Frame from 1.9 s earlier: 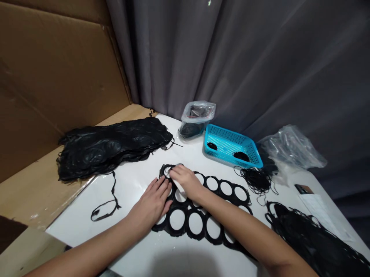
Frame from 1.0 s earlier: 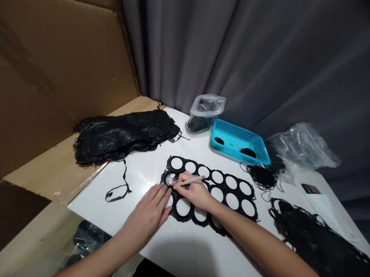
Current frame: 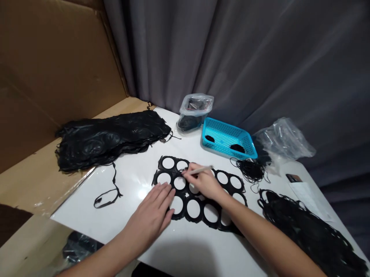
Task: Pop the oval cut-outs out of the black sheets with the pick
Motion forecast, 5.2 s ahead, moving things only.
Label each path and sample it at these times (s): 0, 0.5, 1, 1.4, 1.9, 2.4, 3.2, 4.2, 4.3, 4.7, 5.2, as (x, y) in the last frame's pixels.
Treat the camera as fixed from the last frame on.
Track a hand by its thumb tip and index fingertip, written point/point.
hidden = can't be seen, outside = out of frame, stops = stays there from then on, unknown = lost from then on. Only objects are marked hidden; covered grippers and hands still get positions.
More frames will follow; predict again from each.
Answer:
white pick tool: (198, 170) (197, 189) (204, 149) (212, 182) (211, 194) (225, 159) (216, 220) (212, 228) (230, 184) (204, 202) (197, 216)
left hand: (172, 208)/(175, 192) (175, 211)/(180, 194) (174, 211)/(179, 195) (187, 208)/(192, 191) (187, 210)/(193, 195) (187, 209)/(193, 196) (191, 239)/(194, 222) (187, 236)/(195, 222) (187, 237)/(195, 223) (175, 242)/(185, 228) (173, 242)/(181, 230)
right hand: (186, 173)/(190, 178) (183, 190)/(186, 195) (202, 150)/(198, 152) (199, 185)/(204, 190) (198, 191)/(202, 197) (222, 159)/(218, 162) (199, 219)/(203, 227) (205, 207)/(202, 211) (223, 181)/(221, 187) (189, 205)/(193, 214) (181, 216)/(185, 226)

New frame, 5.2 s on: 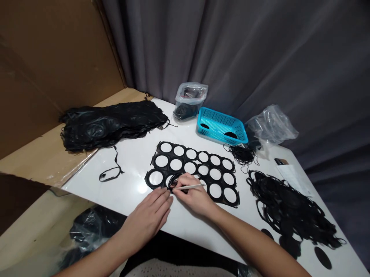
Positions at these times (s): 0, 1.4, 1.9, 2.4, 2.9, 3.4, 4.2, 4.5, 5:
white pick tool: (188, 187) (174, 180) (172, 183) (184, 137) (247, 169) (239, 180) (248, 207) (289, 220) (364, 232)
bunch of black oval rings: hidden (158, 180) (158, 180) (177, 131) (226, 168) (224, 179) (211, 199) (225, 193) (254, 194)
left hand: (167, 208)/(175, 199) (155, 207)/(162, 197) (155, 207)/(163, 197) (154, 204)/(162, 197) (180, 196)/(189, 190) (188, 199)/(199, 191) (215, 199)/(223, 180) (226, 187)/(229, 160) (276, 213)/(262, 184)
right hand: (175, 188)/(178, 194) (159, 187)/(165, 189) (158, 187)/(164, 189) (179, 136)/(177, 139) (229, 164)/(234, 165) (231, 177)/(234, 177) (240, 237)/(234, 222) (270, 241)/(259, 227) (350, 229)/(331, 221)

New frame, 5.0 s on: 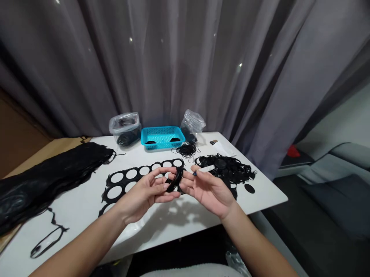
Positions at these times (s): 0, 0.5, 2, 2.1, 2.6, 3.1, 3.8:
white pick tool: (204, 170) (208, 162) (151, 137) (150, 137) (147, 136) (152, 127) (197, 196)
bunch of black oval rings: (176, 180) (182, 176) (149, 146) (149, 146) (149, 147) (151, 144) (151, 144)
left hand: (174, 185)/(174, 171) (181, 174)/(175, 164) (151, 186)/(155, 172) (151, 186)/(155, 172) (152, 186)/(155, 173) (151, 185)/(156, 172) (167, 194)/(169, 198)
right hand: (196, 172)/(197, 173) (203, 166)/(202, 167) (147, 146)/(148, 146) (147, 146)/(148, 147) (146, 145)/(148, 146) (148, 136)/(149, 137) (186, 187)/(187, 191)

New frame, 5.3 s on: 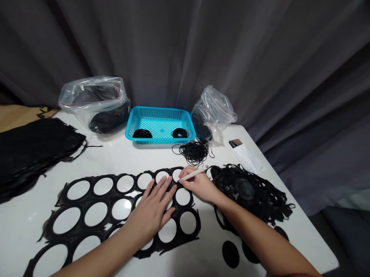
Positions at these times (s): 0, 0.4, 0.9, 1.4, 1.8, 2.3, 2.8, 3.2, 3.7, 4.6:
white pick tool: (193, 174) (201, 167) (205, 195) (202, 201) (203, 195) (212, 232) (212, 234) (209, 248) (217, 211) (185, 273)
left hand: (174, 206)/(178, 187) (171, 204)/(178, 188) (176, 228)/(182, 208) (175, 228)/(183, 210) (173, 226)/(182, 212) (175, 259)/(187, 239) (174, 258)/(187, 241) (173, 256)/(189, 240) (164, 271)/(178, 246) (156, 276)/(169, 254)
right hand: (181, 179)/(184, 182) (199, 163)/(193, 162) (190, 202)/(188, 204) (187, 204)/(189, 210) (199, 187)/(194, 187) (195, 235)/(193, 241) (194, 237)/(195, 246) (191, 243)/(190, 250) (200, 211)/(198, 216) (176, 248)/(170, 247)

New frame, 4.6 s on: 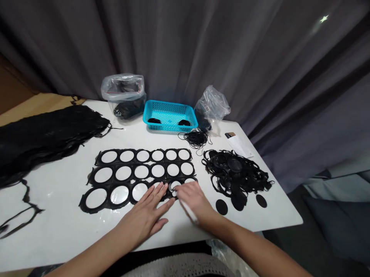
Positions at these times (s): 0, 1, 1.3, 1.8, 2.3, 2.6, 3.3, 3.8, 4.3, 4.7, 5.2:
white pick tool: (187, 209) (186, 169) (187, 167) (182, 151) (182, 153) (180, 165) (211, 131) (165, 151) (167, 154) (190, 130) (167, 153)
left hand: (166, 215)/(175, 199) (166, 194)/(172, 180) (165, 194)/(171, 181) (169, 179)/(169, 164) (168, 179)/(169, 164) (167, 179)/(170, 164) (165, 179)/(168, 163) (155, 179)/(156, 165) stops
right hand: (181, 195)/(177, 195) (175, 174)/(177, 178) (184, 162)/(181, 165) (173, 156)/(173, 158) (171, 158)/(173, 161) (171, 162)/(170, 165) (196, 133)/(202, 136) (157, 156)/(161, 155) (156, 160)/(159, 163) (179, 132)/(179, 136) (157, 158)/(160, 161)

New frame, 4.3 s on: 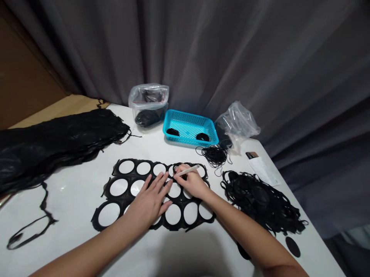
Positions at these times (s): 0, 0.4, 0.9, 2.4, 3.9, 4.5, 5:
white pick tool: (187, 171) (215, 147) (187, 170) (187, 169) hidden (228, 156) (171, 169)
left hand: (172, 199)/(175, 181) (171, 198)/(173, 183) (172, 197)/(173, 181) (170, 196)/(173, 181) (167, 188)/(169, 175) (150, 190)/(153, 176) (152, 193)/(156, 178)
right hand: (175, 176)/(178, 180) (201, 147)/(201, 152) (176, 174)/(179, 178) (182, 167)/(179, 171) unknown

